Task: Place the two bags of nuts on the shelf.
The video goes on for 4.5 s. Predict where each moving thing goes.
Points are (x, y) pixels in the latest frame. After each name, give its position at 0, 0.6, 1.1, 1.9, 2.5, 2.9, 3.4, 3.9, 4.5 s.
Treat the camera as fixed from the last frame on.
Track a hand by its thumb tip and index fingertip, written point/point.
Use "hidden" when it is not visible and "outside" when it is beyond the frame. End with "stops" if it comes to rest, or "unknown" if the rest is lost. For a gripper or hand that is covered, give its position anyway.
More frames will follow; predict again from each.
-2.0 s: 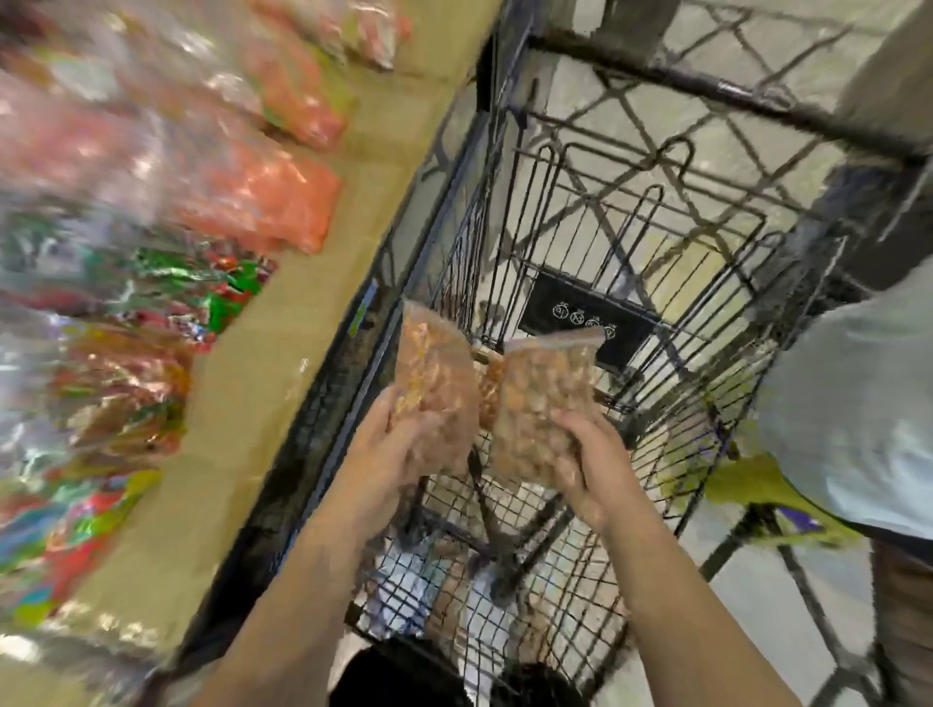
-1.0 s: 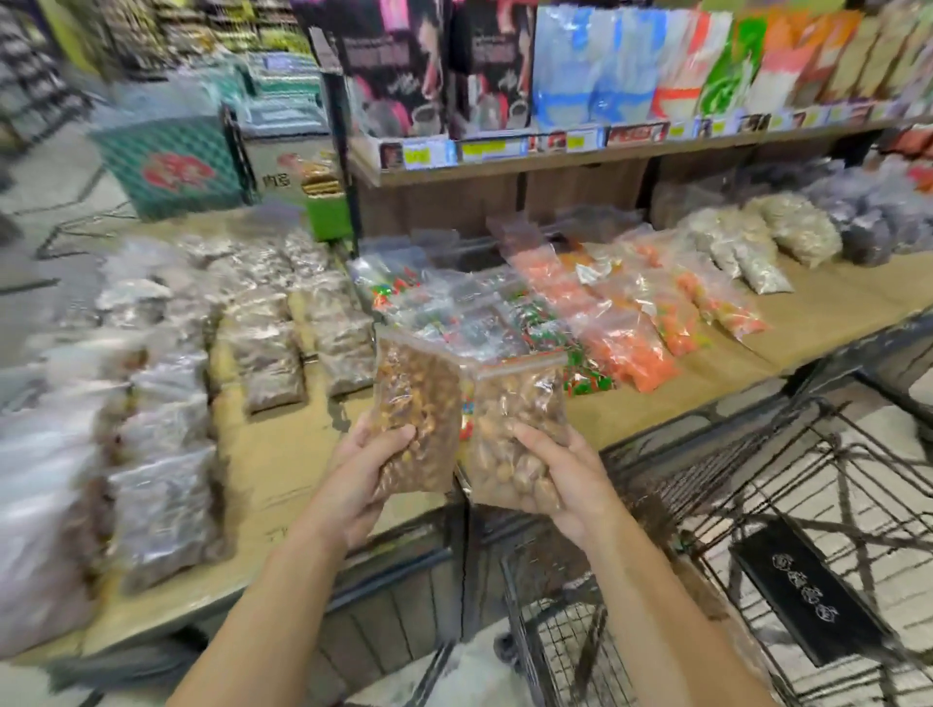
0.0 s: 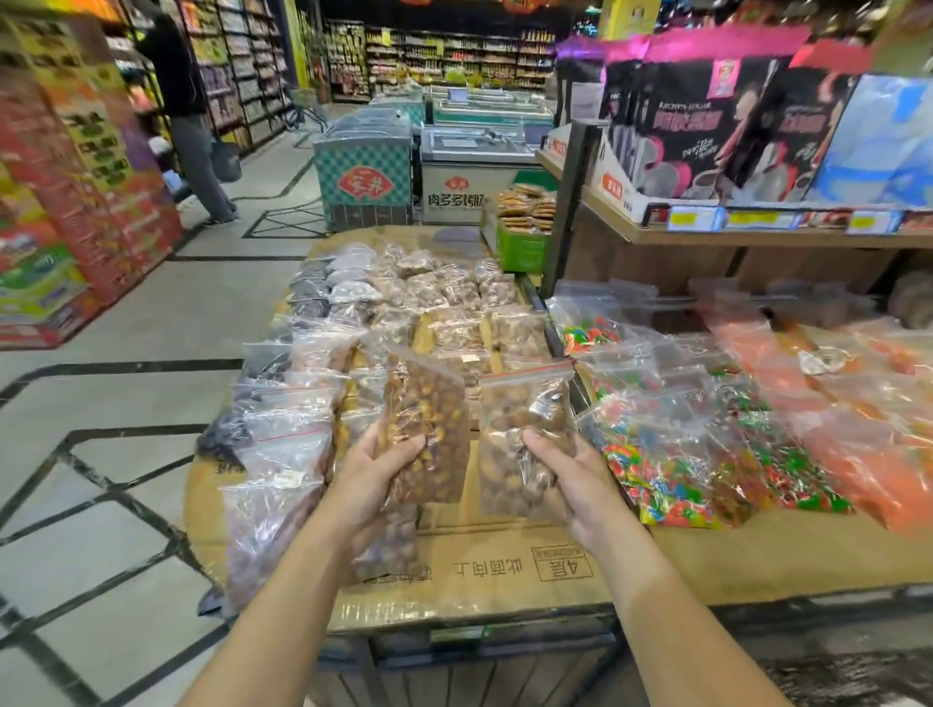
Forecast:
clear zip bag of almonds: (427, 429) (443, 415) (451, 434) (456, 471) (452, 472) (453, 463) (457, 452) (448, 444) (448, 444)
clear zip bag of pale in-shell nuts: (525, 442) (540, 406) (545, 413) (532, 452) (533, 453) (535, 447) (538, 438) stops
left hand: (425, 444)/(416, 417) (473, 410)/(464, 387) (473, 420)/(465, 403) (470, 436)/(455, 421) (457, 439)/(445, 423) (468, 421)/(455, 408) (497, 407)/(473, 393) (521, 420)/(504, 395) (597, 484)/(590, 451)
right hand: (522, 438)/(525, 426) (549, 393)/(550, 386) (548, 400)/(553, 390) (532, 427)/(537, 421) (540, 424)/(556, 417) (550, 409)/(565, 408) (562, 394)/(579, 387) (580, 417)/(604, 407) (658, 509)/(706, 501)

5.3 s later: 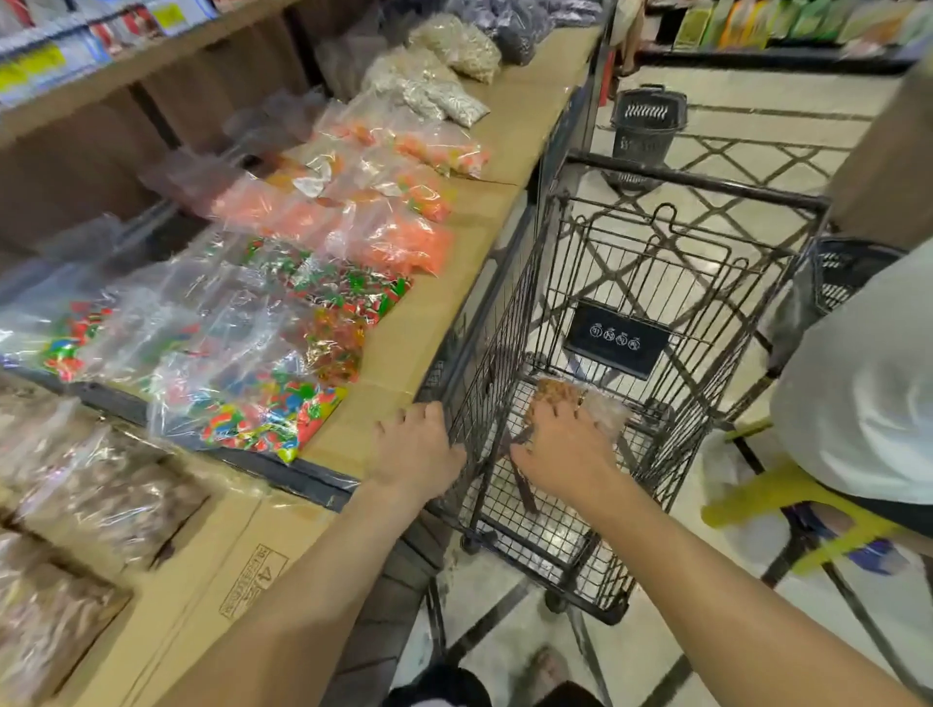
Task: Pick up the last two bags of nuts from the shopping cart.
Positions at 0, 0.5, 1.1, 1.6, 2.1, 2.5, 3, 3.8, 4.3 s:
clear zip bag of almonds: (554, 399) (554, 399) (554, 399) (554, 399) (556, 402) (552, 413) (554, 411) (541, 407) (529, 406)
left hand: (462, 439)/(432, 407) (530, 432)/(507, 399) (546, 400)/(531, 387) (548, 413)/(539, 401) (557, 406)/(542, 403) (566, 402)/(533, 408) (569, 402)/(543, 404) (555, 404)/(537, 397) (545, 408)/(524, 398)
right hand: (510, 444)/(539, 417) (570, 439)/(595, 405) (587, 394)/(614, 385) (589, 410)/(613, 412) (596, 405)/(613, 421) (589, 394)/(606, 425) (592, 412)/(614, 429) (584, 412)/(596, 416) (588, 405)/(601, 404)

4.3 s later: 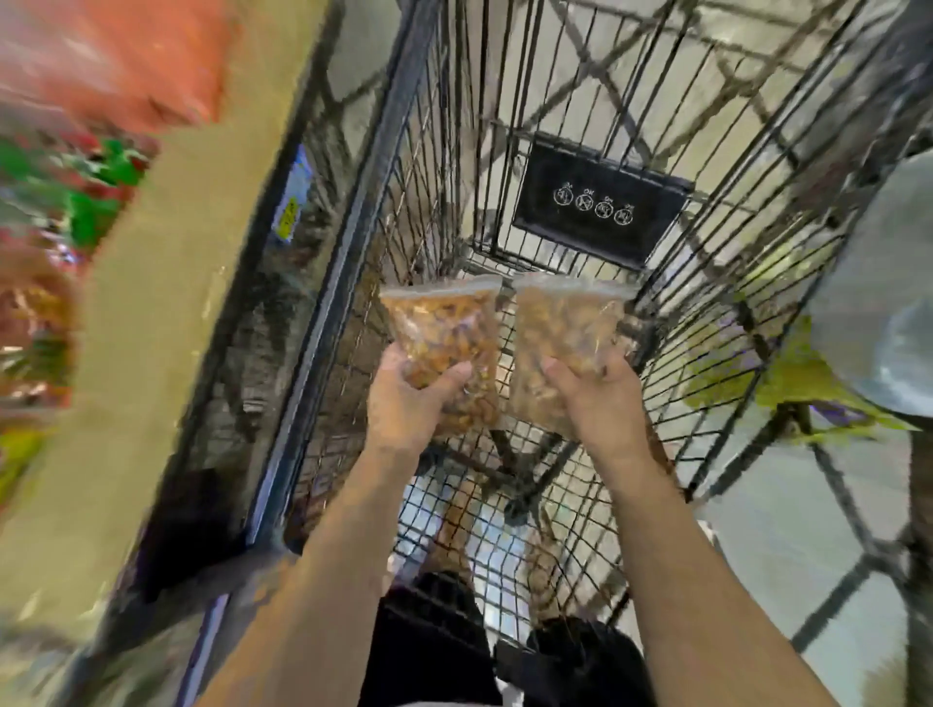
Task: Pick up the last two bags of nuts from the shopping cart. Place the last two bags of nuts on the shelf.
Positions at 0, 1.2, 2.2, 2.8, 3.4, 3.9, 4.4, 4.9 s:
clear zip bag of almonds: (446, 354) hidden outside outside outside outside outside outside
clear zip bag of pale in-shell nuts: (566, 351) outside outside outside outside (57, 575) stops

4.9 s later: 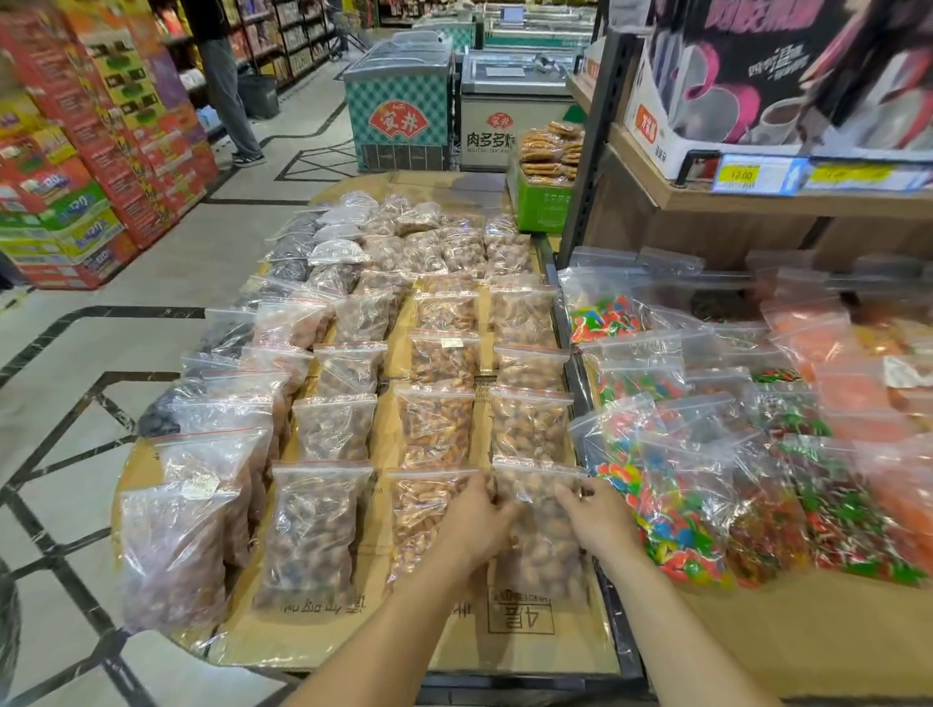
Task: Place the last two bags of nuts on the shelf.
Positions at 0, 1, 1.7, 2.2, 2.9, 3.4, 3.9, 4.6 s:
left hand: (523, 498)/(503, 478) (530, 439)/(495, 416) (528, 436)/(505, 409) (520, 377)/(492, 366) (521, 366)/(496, 353) (517, 318)/(500, 312) (520, 315)/(495, 299) (447, 318)/(424, 304)
right hand: (554, 484)/(561, 490) (558, 435)/(580, 421) (543, 405)/(565, 387) (546, 375)/(570, 371) (535, 358)/(556, 345) (539, 311)/(560, 306) (528, 306)/(550, 298) (478, 321)/(491, 324)

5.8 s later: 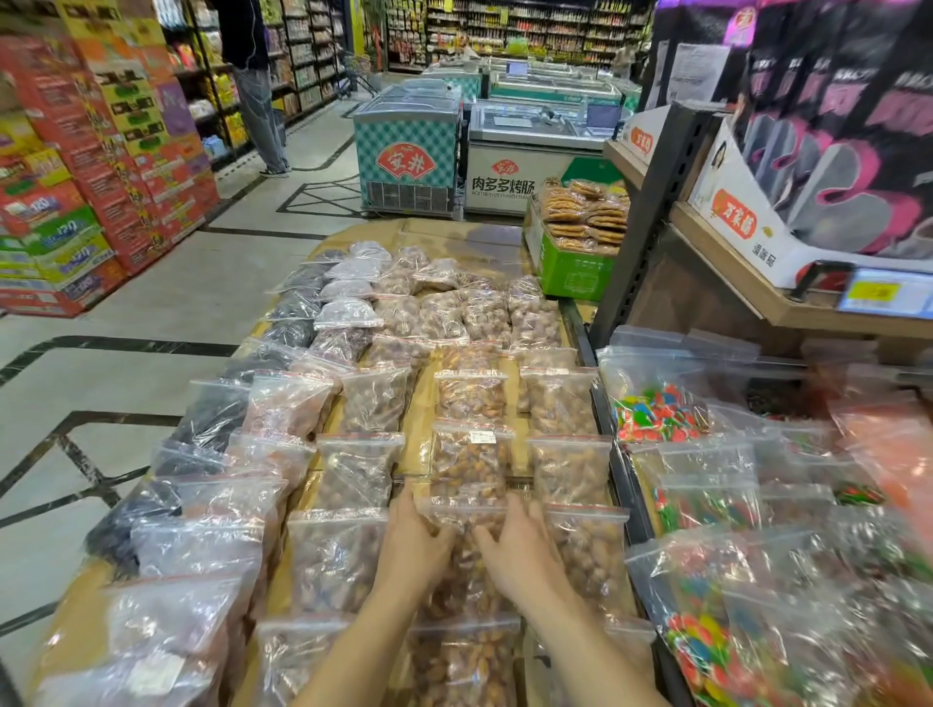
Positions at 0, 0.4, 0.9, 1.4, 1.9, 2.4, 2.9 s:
clear zip bag of almonds: (461, 666) (461, 666) (461, 666) (463, 686) (459, 699) outside outside
left hand: (453, 526)/(424, 488) (437, 550)/(427, 484) (438, 582)/(425, 526) (449, 655)/(421, 605) outside/(420, 624) (445, 694)/(405, 622) (306, 700)/(280, 650)
right hand: (477, 518)/(511, 485) (471, 568)/(503, 541) (477, 588)/(492, 580) (483, 637)/(519, 604) outside/(502, 688) outside/(500, 631) outside/(380, 631)

